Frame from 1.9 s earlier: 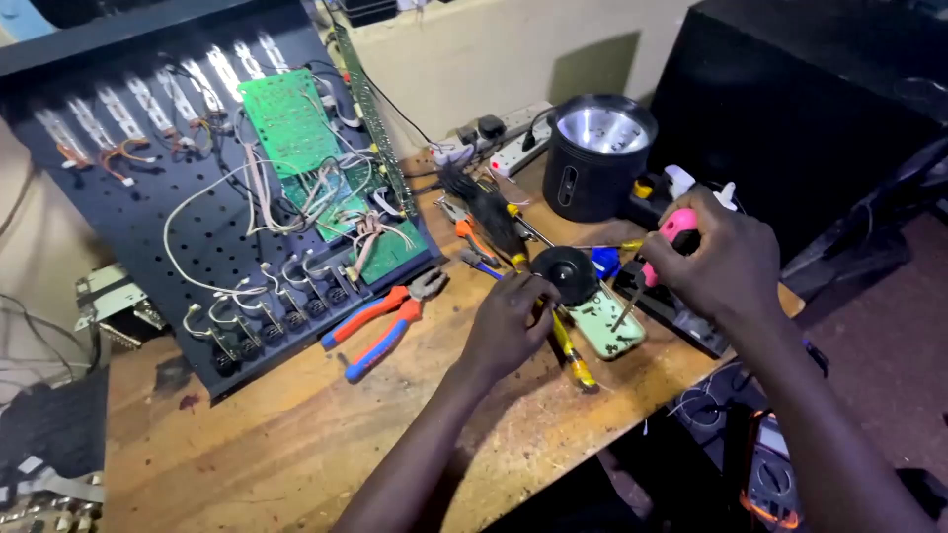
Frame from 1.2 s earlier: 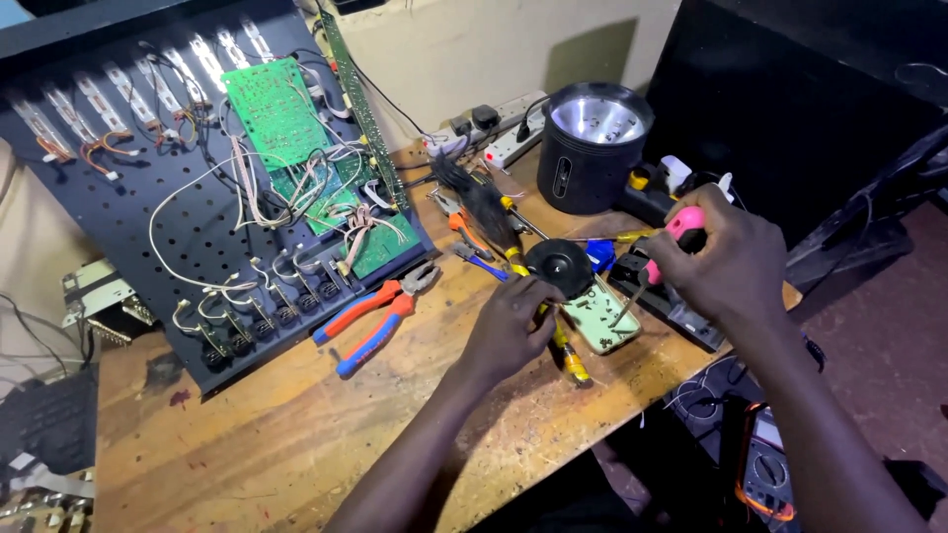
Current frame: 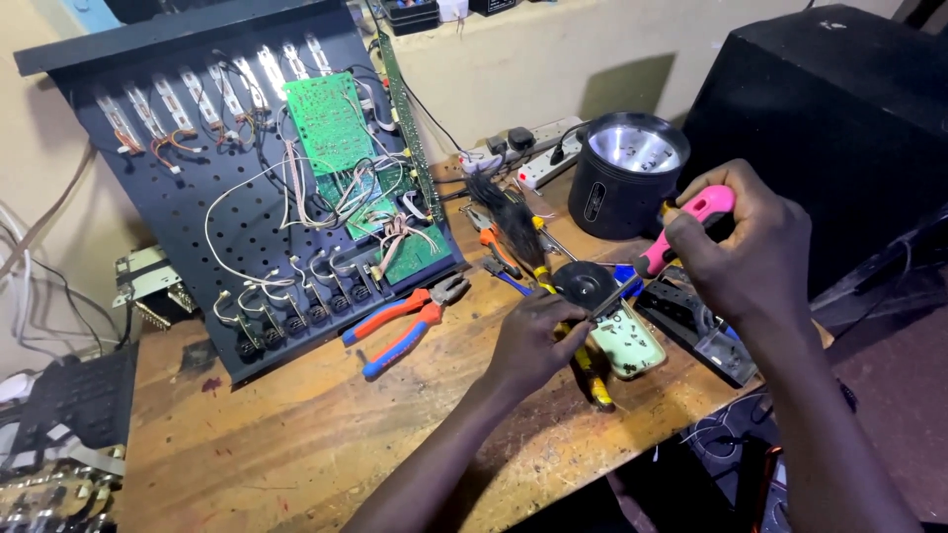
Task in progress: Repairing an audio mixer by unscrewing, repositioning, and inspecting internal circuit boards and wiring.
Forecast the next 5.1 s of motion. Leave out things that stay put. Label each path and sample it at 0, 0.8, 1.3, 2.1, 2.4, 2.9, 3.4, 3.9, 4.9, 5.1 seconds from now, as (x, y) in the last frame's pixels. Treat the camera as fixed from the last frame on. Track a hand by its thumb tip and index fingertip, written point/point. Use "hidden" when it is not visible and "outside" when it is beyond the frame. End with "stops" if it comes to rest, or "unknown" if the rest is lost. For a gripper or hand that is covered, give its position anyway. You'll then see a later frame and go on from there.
pink-handled screwdriver: (661, 252) (522, 233) (412, 215) (393, 240) (390, 238) (378, 243) (333, 246) (331, 251) (357, 252) (340, 252)
left hand: (592, 326)/(589, 316) (468, 290)/(467, 288) (356, 281)/(329, 251) (338, 274)/(325, 254) (339, 273)/(327, 253) (340, 271)/(326, 245) (364, 252)/(355, 249) (361, 262)/(359, 257) (359, 254)/(353, 247) (365, 260)/(364, 253)
right hand: (678, 218)/(687, 218) (527, 220)/(564, 202) (415, 208)/(442, 180) (398, 240)/(426, 221) (396, 240)/(422, 221) (367, 254)/(398, 228) (330, 270)/(338, 219) (332, 263)/(339, 248) (338, 244)/(401, 265) (362, 287)/(340, 242)

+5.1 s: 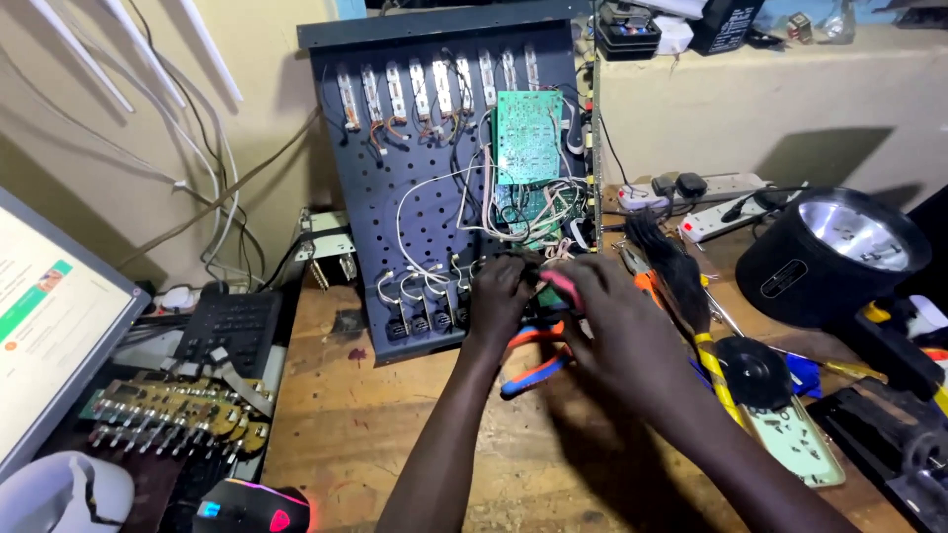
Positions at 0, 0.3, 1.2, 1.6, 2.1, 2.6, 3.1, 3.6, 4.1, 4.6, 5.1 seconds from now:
pink-handled screwdriver: (554, 281) (548, 277) (567, 277) (564, 279) (555, 280) (557, 283) (554, 284) (577, 277) (666, 280) (633, 351) (642, 366)
left hand: (530, 280)/(530, 273) (515, 279)/(522, 266) (502, 247)/(496, 259) (500, 243)/(499, 249) (491, 234)/(493, 235) (497, 233)/(496, 237) (511, 227)/(510, 232) (500, 243)/(500, 249) (493, 264)/(494, 249) (518, 292)/(524, 290) (358, 263)/(342, 242)
right hand: (567, 322)/(558, 272) (550, 303)/(550, 277) (560, 301)/(568, 274) (555, 302)/(570, 279) (555, 310)/(558, 277) (557, 316)/(561, 286) (558, 317)/(561, 291) (591, 298)/(600, 272) (712, 247)/(716, 256) (626, 313)/(627, 305) (618, 219)/(630, 222)

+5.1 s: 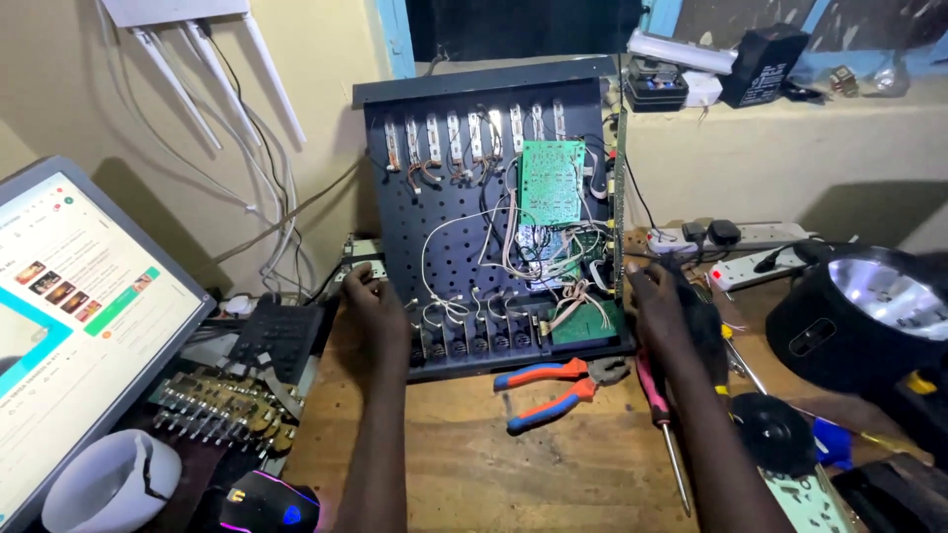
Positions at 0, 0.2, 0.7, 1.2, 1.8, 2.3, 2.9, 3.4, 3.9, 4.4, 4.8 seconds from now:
dark blue audio mixer chassis: (496, 222) (497, 225) (496, 227) (490, 235) (499, 304) (504, 335) (494, 303) (508, 260) (510, 243) (521, 203) (529, 199)
long narrow circuit board: (618, 195) (618, 195) (618, 195) (618, 195) (642, 268) (671, 312) (676, 297) hidden hidden hidden hidden
left hand: (379, 288)/(367, 268) (384, 272)/(378, 259) (392, 260)/(387, 245) (379, 274)/(373, 260) (360, 350)/(370, 336) (394, 353)/(390, 345) (359, 324)/(353, 299) (355, 273)/(364, 266) (360, 218)/(367, 230) (363, 225)/(369, 232) (352, 285)/(320, 259)
right hand: (627, 264)/(645, 266) (620, 258)/(625, 267) (619, 245)/(615, 253) (626, 263)/(618, 274) (672, 328)/(661, 308) (744, 421)/(726, 364) (699, 407)/(713, 368) (709, 340)/(734, 310) (701, 316)/(714, 293) (687, 245)/(702, 245) (702, 228)/(711, 201)

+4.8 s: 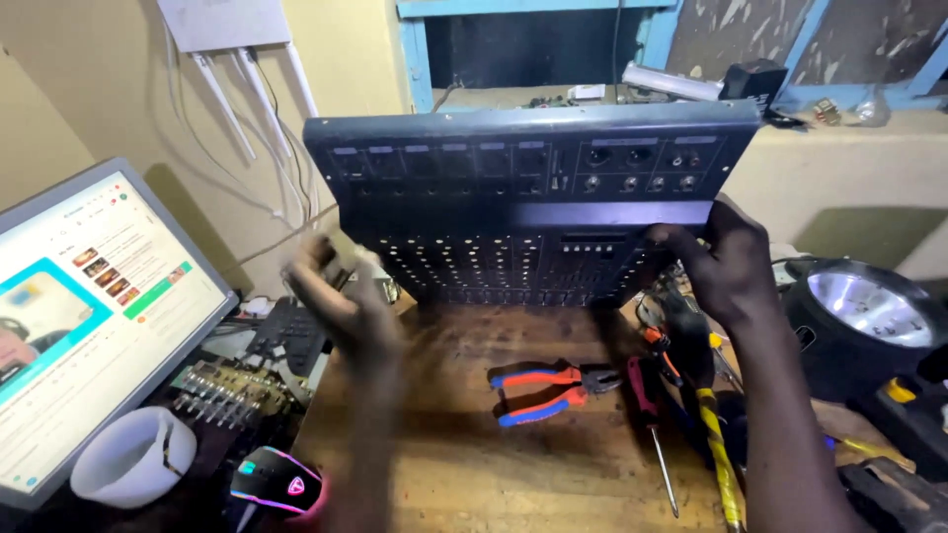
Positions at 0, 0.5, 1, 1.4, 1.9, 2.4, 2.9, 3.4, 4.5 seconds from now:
dark blue audio mixer chassis: (521, 207) (516, 201) (522, 193) (522, 191) (524, 192) (524, 191) (518, 196) (527, 259) (511, 396)
left hand: (356, 264)/(330, 242) (576, 242)/(474, 200) (573, 222)/(495, 172) (588, 225)/(506, 173) (604, 224)/(511, 168) (620, 226)/(516, 164) (558, 224)/(465, 185) (317, 266)/(320, 276) (337, 450)/(352, 433)
right hand: (658, 225)/(671, 204) (646, 209)/(668, 213) (668, 205)/(691, 207) (668, 204)/(691, 205) (662, 203)/(687, 206) (664, 207)/(687, 207) (669, 222)/(695, 221) (682, 301)/(688, 288) (670, 491)/(649, 409)

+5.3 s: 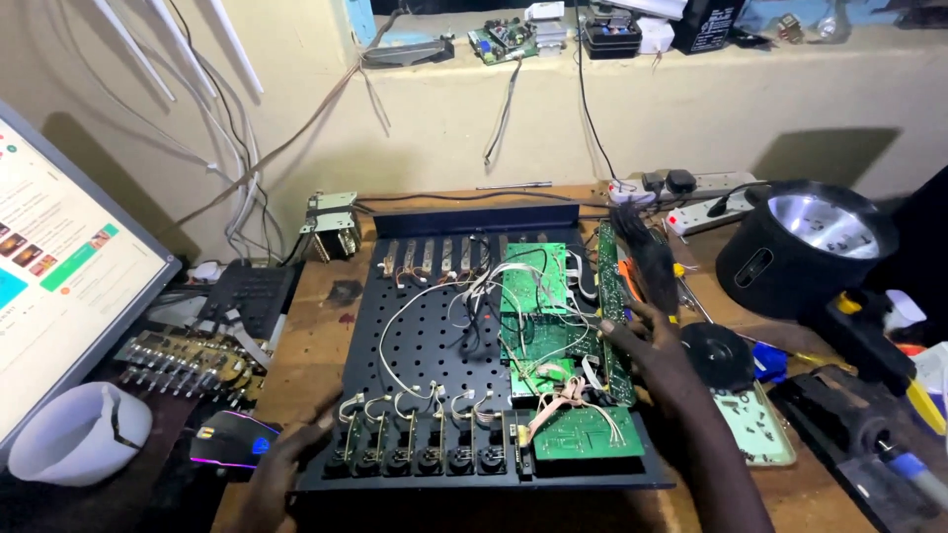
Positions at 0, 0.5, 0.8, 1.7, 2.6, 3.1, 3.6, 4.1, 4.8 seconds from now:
long narrow circuit board: (613, 314) (606, 297) (597, 286) (592, 264) (583, 273) (592, 286) (589, 284) (576, 272) (566, 266)
left hand: (326, 410)/(344, 386) (341, 394)/(351, 380) (340, 374)/(354, 377) (525, 258)/(512, 245) (498, 253)/(491, 246) (550, 328)/(560, 304) (532, 304)/(547, 300) (491, 294)/(508, 279) (518, 283)/(528, 275)
right hand: (607, 322)/(627, 300) (588, 327)/(618, 300) (582, 315)/(611, 292) (591, 309)/(609, 284) (601, 303)/(601, 290) (607, 306)/(609, 287) (600, 301)/(606, 286) (587, 322)/(575, 302) (553, 328)/(561, 315)

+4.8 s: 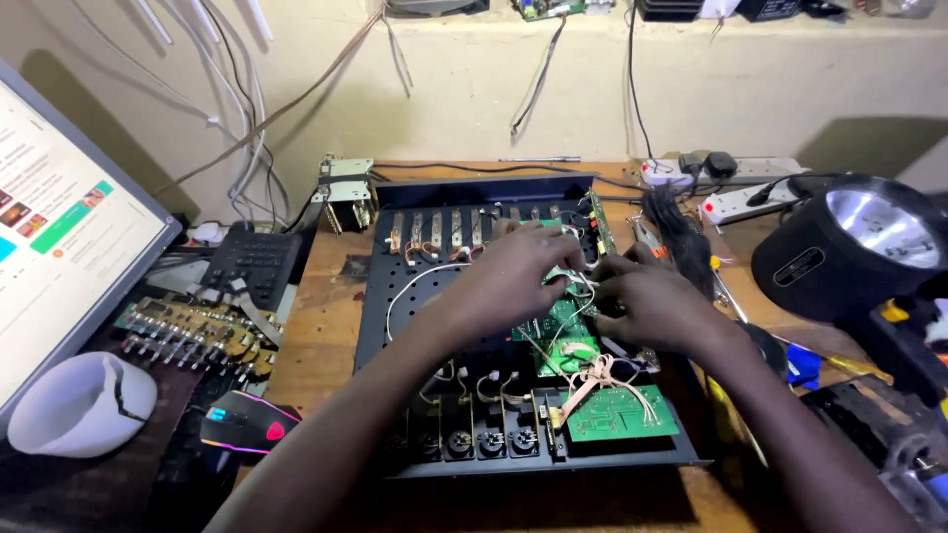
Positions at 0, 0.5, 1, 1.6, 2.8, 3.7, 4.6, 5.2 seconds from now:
left hand: (566, 281)/(577, 272) (556, 292)/(569, 297) (548, 284)/(553, 283) (544, 276)/(549, 279) (541, 276)/(548, 277) (553, 307)/(556, 308) (555, 314)/(555, 313) (561, 318)/(556, 314)
right hand: (592, 325)/(599, 311) (606, 310)/(597, 307) (604, 315)/(599, 313) (597, 315)/(587, 311) (591, 333)/(581, 325) (588, 321)/(578, 310) (589, 324)/(582, 317) (584, 328)/(583, 317)

